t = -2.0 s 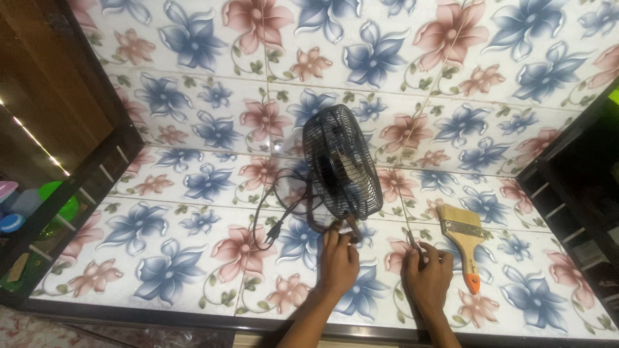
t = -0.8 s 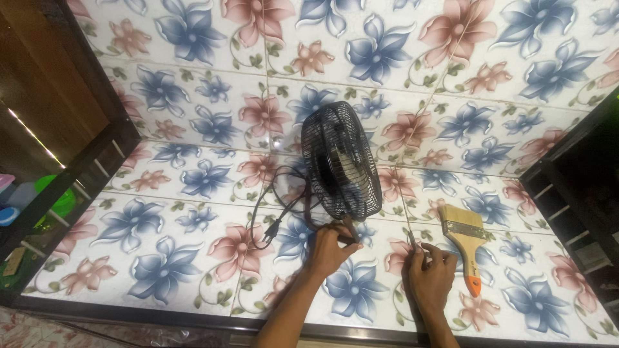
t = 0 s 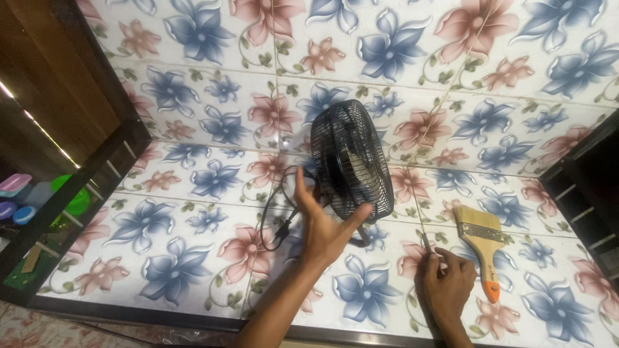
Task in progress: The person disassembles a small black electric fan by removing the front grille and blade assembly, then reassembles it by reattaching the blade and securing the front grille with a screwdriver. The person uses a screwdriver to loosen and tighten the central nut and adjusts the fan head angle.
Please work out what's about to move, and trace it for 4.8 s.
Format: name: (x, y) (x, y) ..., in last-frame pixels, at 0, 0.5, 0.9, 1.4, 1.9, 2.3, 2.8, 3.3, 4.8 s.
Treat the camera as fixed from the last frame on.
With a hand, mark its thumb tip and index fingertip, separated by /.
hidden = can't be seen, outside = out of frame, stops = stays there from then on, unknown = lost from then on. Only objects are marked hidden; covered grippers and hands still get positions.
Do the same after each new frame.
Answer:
left hand: (367, 210)/(296, 173) (399, 195)/(321, 156) (369, 193)/(310, 141) (331, 199)/(301, 135) (323, 201)/(292, 172) (302, 190)/(276, 170) (312, 212)/(282, 189) (306, 210)/(286, 194) (317, 201)/(297, 179)
right hand: (432, 257)/(437, 250) (429, 256)/(434, 250) (431, 255)/(436, 248) (412, 201)/(422, 190) (397, 165)/(391, 169) (391, 197)/(387, 207) (388, 209)/(403, 198) (382, 220)/(402, 206) (381, 205)/(392, 200)

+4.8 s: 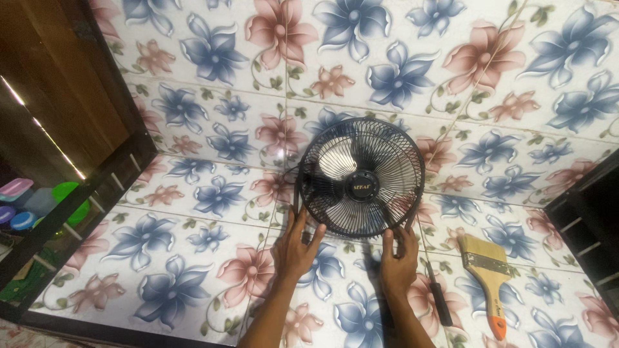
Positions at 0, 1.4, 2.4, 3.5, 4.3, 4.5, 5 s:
small black electric fan: (361, 180) (361, 177) (359, 174) (360, 172) (360, 169) stops
left hand: (324, 227)/(304, 203) (334, 232)/(314, 201) (334, 230)/(319, 201) (339, 236)/(323, 206) stops
right hand: (388, 233)/(399, 228) (357, 241)/(385, 214) (353, 239)/(376, 214) (356, 244)/(371, 217) (370, 239)/(376, 217) stops

